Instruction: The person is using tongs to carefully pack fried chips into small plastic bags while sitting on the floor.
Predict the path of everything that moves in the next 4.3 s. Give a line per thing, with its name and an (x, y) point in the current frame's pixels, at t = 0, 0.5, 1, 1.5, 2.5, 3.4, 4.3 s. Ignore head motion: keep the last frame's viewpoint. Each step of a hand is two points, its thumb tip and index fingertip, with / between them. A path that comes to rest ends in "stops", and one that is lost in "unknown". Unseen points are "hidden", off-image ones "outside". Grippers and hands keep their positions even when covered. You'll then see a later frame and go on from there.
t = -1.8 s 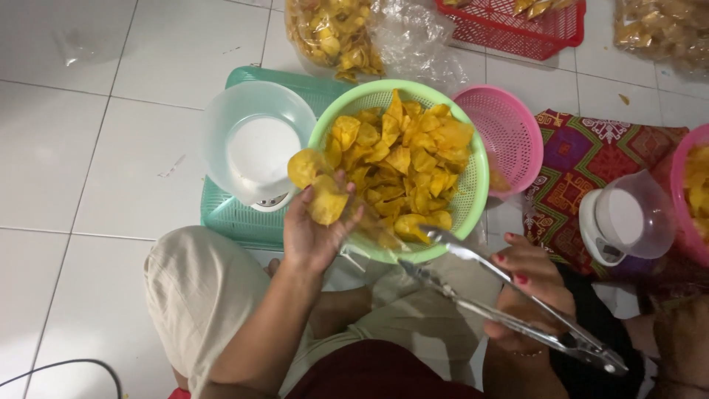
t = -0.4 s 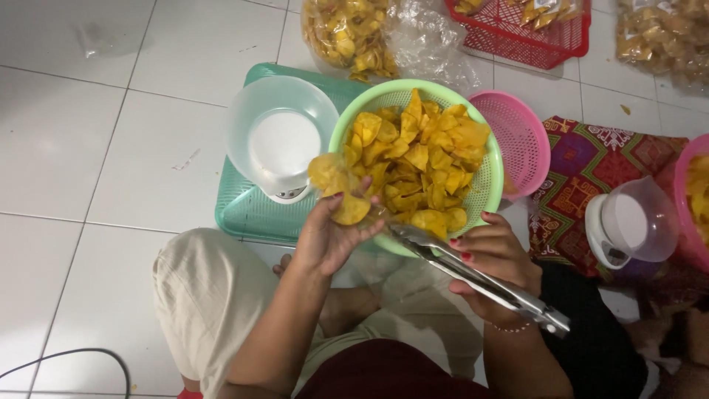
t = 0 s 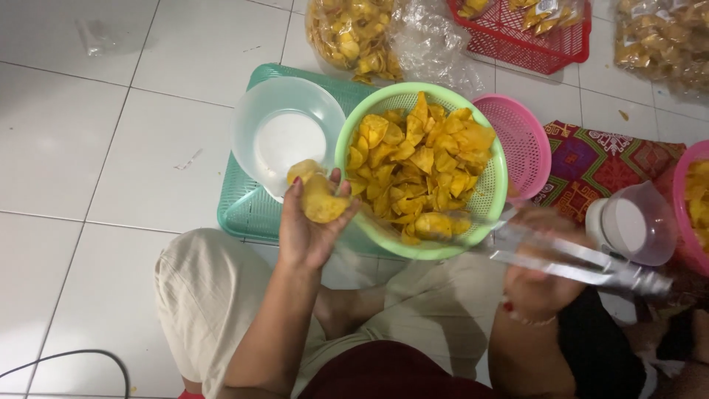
metal tongs: (559, 255) (438, 112) (495, 126) (411, 134) (484, 164) (489, 168) (575, 251)
small clear plastic bag of chips: (332, 211) (331, 208) (312, 203) (306, 202) (320, 206) (326, 207) (332, 209)
left hand: (293, 179)/(317, 170) (290, 177)/(318, 170) (273, 175)/(301, 164) (266, 175)/(296, 162) (287, 177)/(316, 166) (291, 178)/(318, 167) (303, 181)/(325, 167)
right hand: (527, 258)/(542, 232) (434, 111)/(440, 115) (484, 124)/(495, 123) (396, 139)/(408, 133) (473, 167)/(482, 156) (480, 166)/(482, 163) (591, 263)/(589, 237)

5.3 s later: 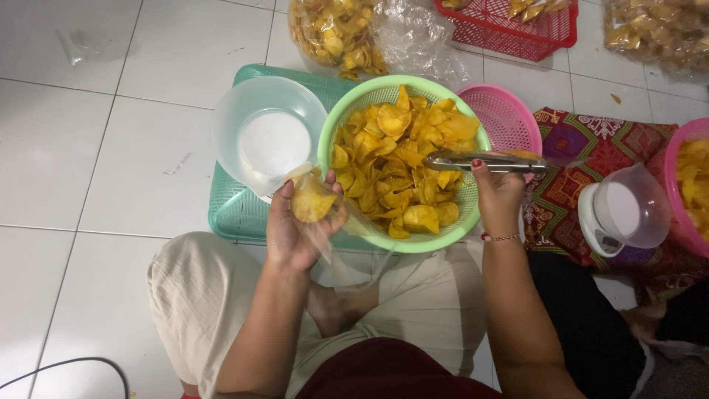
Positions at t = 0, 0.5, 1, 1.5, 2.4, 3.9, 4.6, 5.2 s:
metal tongs: (485, 163) (499, 172) (558, 219) (494, 229) (481, 160) (503, 187) (519, 237) (534, 239)
small clear plastic bag of chips: (320, 212) (317, 210) (323, 203) (339, 212) (316, 202) (318, 204) (328, 205) (328, 206)
small yellow fried chip: hidden hidden hidden hidden hidden hidden (405, 231) (340, 209)
left hand: (288, 181)/(314, 170) (281, 180)/(306, 169) (273, 198)/(280, 173) (301, 203)/(308, 176) (254, 192)/(272, 170) (264, 188)/(279, 171) (276, 194)/(289, 171) (272, 191)/(286, 171)
right hand: (476, 163)/(484, 159) (493, 167)/(494, 165) (553, 219)/(552, 208) (467, 230)/(482, 214) (468, 157)/(480, 151) (490, 183)/(503, 177) (517, 241)/(525, 227) (518, 257)/(527, 224)

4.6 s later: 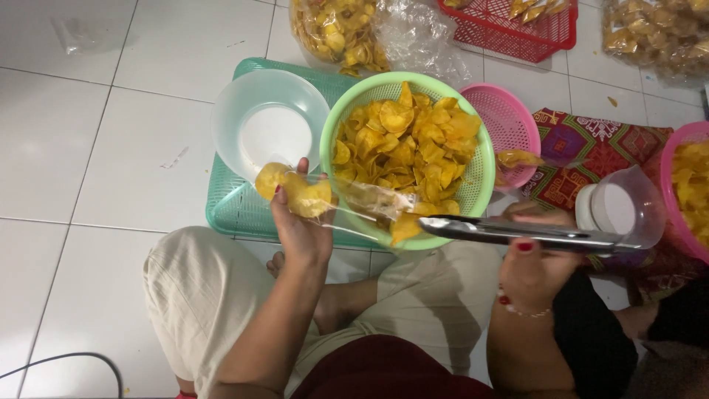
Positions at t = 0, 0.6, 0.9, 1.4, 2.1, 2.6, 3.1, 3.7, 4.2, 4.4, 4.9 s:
metal tongs: (518, 234) (533, 237) (480, 240) (521, 246) (462, 226) (470, 232) (486, 240) (470, 196) (439, 170) (497, 188) (503, 233)
small clear plastic bag of chips: (328, 201) (328, 202) (337, 207) (321, 198) (342, 209) (341, 205) (328, 199) (312, 193) (312, 193) (309, 193) (317, 193)
small yellow fried chip: (405, 227) (340, 205) (355, 213) (340, 201) (375, 221) (365, 215) (337, 210) hidden hidden hidden hidden
round yellow fried chip: hidden hidden hidden hidden hidden hidden hidden hidden (373, 132) (382, 146) (371, 248)
left hand: (277, 188)/(290, 166) (272, 186)/(287, 166) (286, 186)/(298, 161) (272, 187)/(277, 160) (308, 201)/(305, 163) (308, 197)/(305, 163) (298, 189)/(301, 161) (271, 171)/(299, 154) (276, 170)/(304, 155) (274, 171)/(300, 155) (282, 174)/(303, 158)
right hand: (517, 238)/(524, 225) (517, 253)/(526, 222) (448, 258)/(465, 225) (503, 254)/(518, 235) (457, 223)/(457, 222) (454, 236)/(463, 222) (478, 259)/(485, 225) (445, 203)/(470, 176) (423, 173)/(435, 155) (488, 197)/(496, 177) (512, 248)/(498, 222)

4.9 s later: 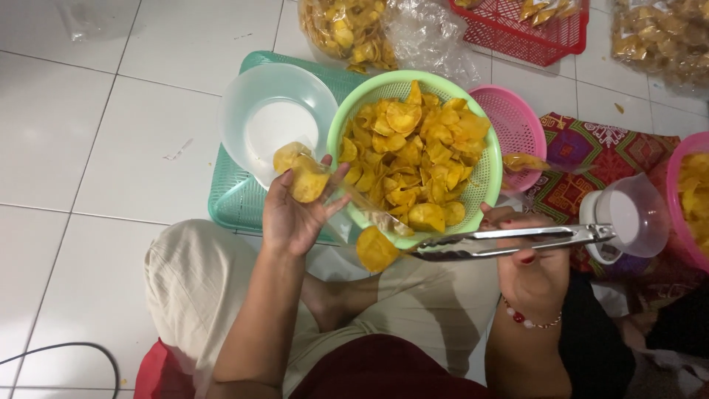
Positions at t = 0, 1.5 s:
metal tongs: (512, 241) (457, 266)
small clear plastic bag of chips: (322, 192) (339, 201)
round yellow fried chip: (377, 249) (348, 205)
left hand: (289, 171)/(310, 155) (299, 178)/(327, 160)
right hand: (521, 256)/(507, 229) (426, 279)/(443, 249)

